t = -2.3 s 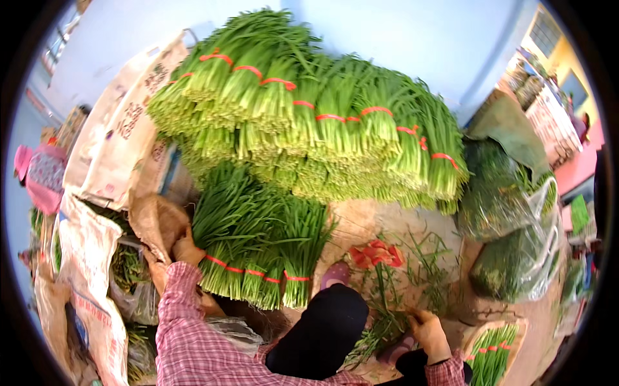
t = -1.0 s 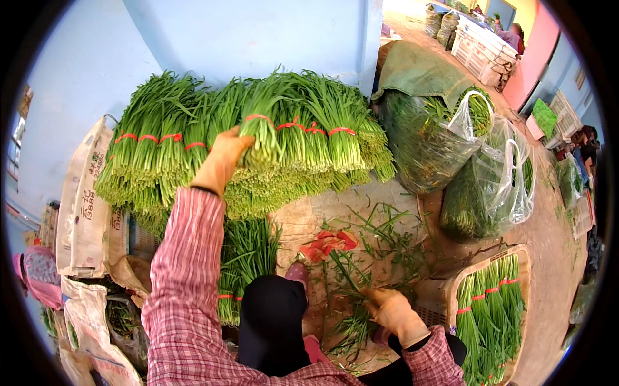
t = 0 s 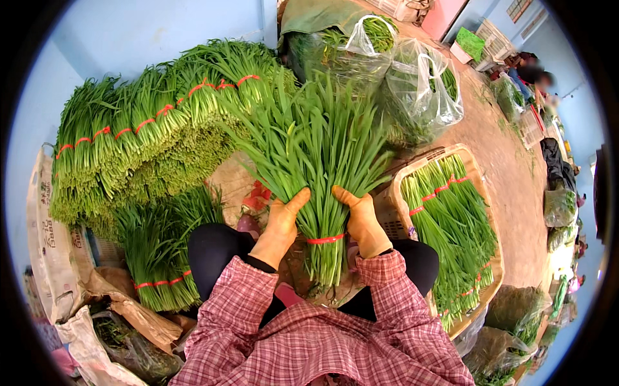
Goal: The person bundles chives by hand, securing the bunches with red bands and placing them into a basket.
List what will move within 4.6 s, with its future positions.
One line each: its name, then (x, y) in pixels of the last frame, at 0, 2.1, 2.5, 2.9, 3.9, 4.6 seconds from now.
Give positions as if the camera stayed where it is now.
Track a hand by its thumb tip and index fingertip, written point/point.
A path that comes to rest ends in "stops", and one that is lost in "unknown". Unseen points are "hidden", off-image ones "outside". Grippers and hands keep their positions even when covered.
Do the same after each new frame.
chive bundle with red band: (319, 179) (318, 195) (319, 196) (327, 186) (321, 185) (315, 183)
left hand: (307, 192)/(302, 181) (314, 198)/(316, 194) (315, 199)/(314, 197) (301, 190)/(306, 183) (305, 193)/(303, 184) (315, 198)/(314, 189)
right hand: (336, 188)/(337, 180) (321, 187)/(320, 177) (326, 164)/(330, 164) (343, 201)/(352, 192) (353, 180)/(362, 176) (307, 187)/(309, 176)

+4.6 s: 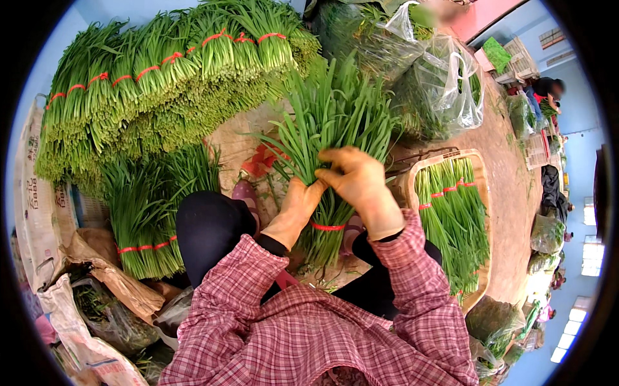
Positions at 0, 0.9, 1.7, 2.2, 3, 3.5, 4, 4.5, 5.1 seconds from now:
chive bundle with red band: (332, 159) (342, 174) (326, 189) (336, 173) (331, 162) (336, 159) (330, 164) (328, 165) (334, 166)
left hand: (328, 175)/(328, 166) (337, 196)/(342, 178) (322, 195)/(325, 179) (327, 179)/(316, 150) (322, 176)/(320, 161) (325, 176)/(318, 159) (318, 171)/(311, 157) (319, 172)/(312, 159) (322, 172)/(317, 163)
right hand: (325, 163)/(328, 151) (343, 186)/(340, 178) (367, 156)/(372, 152) (343, 199)/(345, 181) (344, 167)/(352, 151) (348, 166)/(351, 156) (370, 162)/(380, 152) (358, 179)/(378, 153) (355, 146)/(371, 130)

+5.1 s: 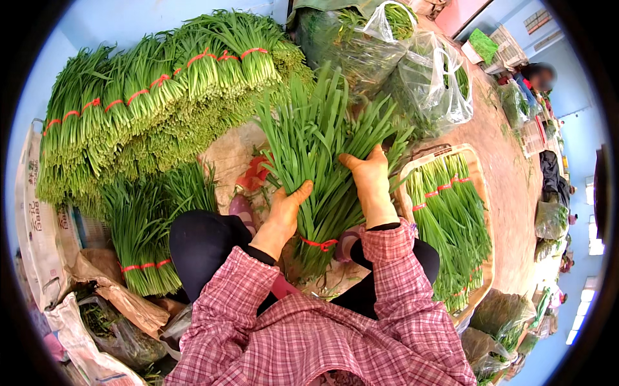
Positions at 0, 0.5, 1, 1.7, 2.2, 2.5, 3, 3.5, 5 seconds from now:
chive bundle with red band: (322, 176) (321, 179) (319, 177) (319, 176) (319, 169) (316, 170) (292, 156) (344, 162) (435, 206)
left hand: (310, 182)/(306, 174) (311, 182)/(313, 175) (309, 183)/(308, 178) (310, 183)/(312, 179) (314, 188)/(312, 184) (294, 171)/(293, 166) (270, 157)/(280, 153) (294, 178)/(325, 180) (414, 228)/(458, 171)
right hand: (341, 155)/(357, 137) (330, 159)/(333, 139) (343, 146)/(343, 139) (338, 149)/(336, 151) (305, 158)/(303, 154) (369, 178)/(369, 191) (361, 228)/(357, 225) (360, 198)/(384, 167) (403, 248)/(430, 193)

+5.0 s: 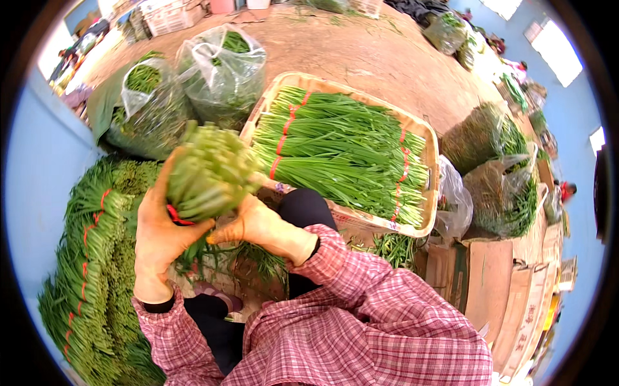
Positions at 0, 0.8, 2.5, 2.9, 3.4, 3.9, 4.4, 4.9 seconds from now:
chive bundle with red band: (205, 188) (377, 120) (358, 86) (356, 116) (353, 113) stops
left hand: (208, 218)/(182, 155) (279, 189)/(283, 164) (289, 180)/(291, 166) (289, 180)/(292, 167) unknown
right hand: (212, 239)/(209, 179) (417, 135)/(408, 129) (400, 115)/(389, 108) (394, 136)/(386, 126) (387, 147)/(389, 114) (391, 149)/(390, 115) (394, 155)/(391, 119) (394, 150)/(388, 115)

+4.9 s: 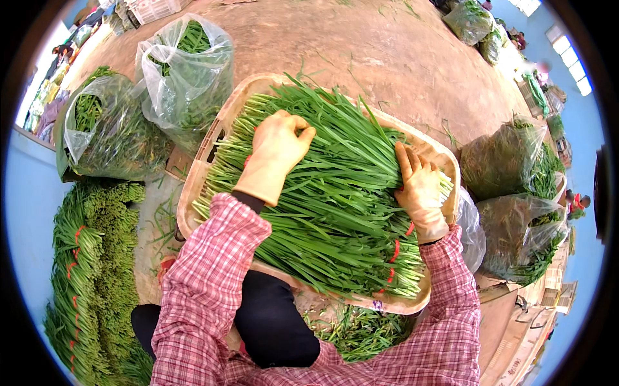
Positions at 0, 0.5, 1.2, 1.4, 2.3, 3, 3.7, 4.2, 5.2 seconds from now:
chive bundle with red band: (353, 140) (354, 138) (373, 138) (389, 147) (358, 140) stops
chive bundle with red band: (75, 230) (75, 230) (75, 230) (75, 230) (75, 230) (75, 230) (81, 240) (101, 296) (142, 303)
left hand: (308, 132)/(303, 127) (323, 138)/(312, 139) (214, 133)/(203, 108) (364, 163)/(383, 111) (219, 202)/(202, 164) (97, 305)/(92, 290) (107, 306)/(104, 294) (118, 294)/(118, 282) (175, 317)/(168, 297)
right hand: (402, 189)/(400, 144) (401, 191)/(401, 145) (408, 175)/(408, 135) (419, 178)/(419, 140) (426, 154)/(419, 129) (148, 235)/(141, 210) (98, 242)/(103, 224) (158, 316)/(144, 268) (63, 247)/(74, 217)

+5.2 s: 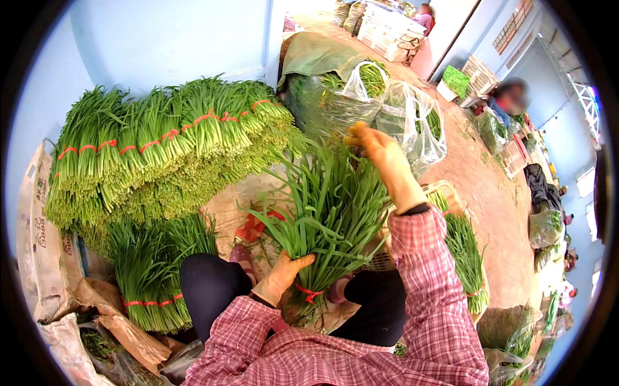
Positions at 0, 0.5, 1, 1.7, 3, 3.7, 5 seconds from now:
chive bundle with red band: (324, 227) (324, 237) (314, 239) (298, 227) (304, 229) (322, 228) (305, 232)
left hand: (314, 258)/(312, 240) (316, 266)/(317, 250) (311, 261)/(310, 247) (282, 241)/(288, 233) (289, 233)/(291, 229) (292, 234)/(294, 236) (318, 249)/(313, 240)
right hand: (355, 134)/(357, 130) (318, 158)/(312, 154) (319, 134)/(324, 131) (349, 197)/(353, 186) (311, 229)/(330, 206) (331, 246)/(326, 236) (312, 209)/(313, 209)

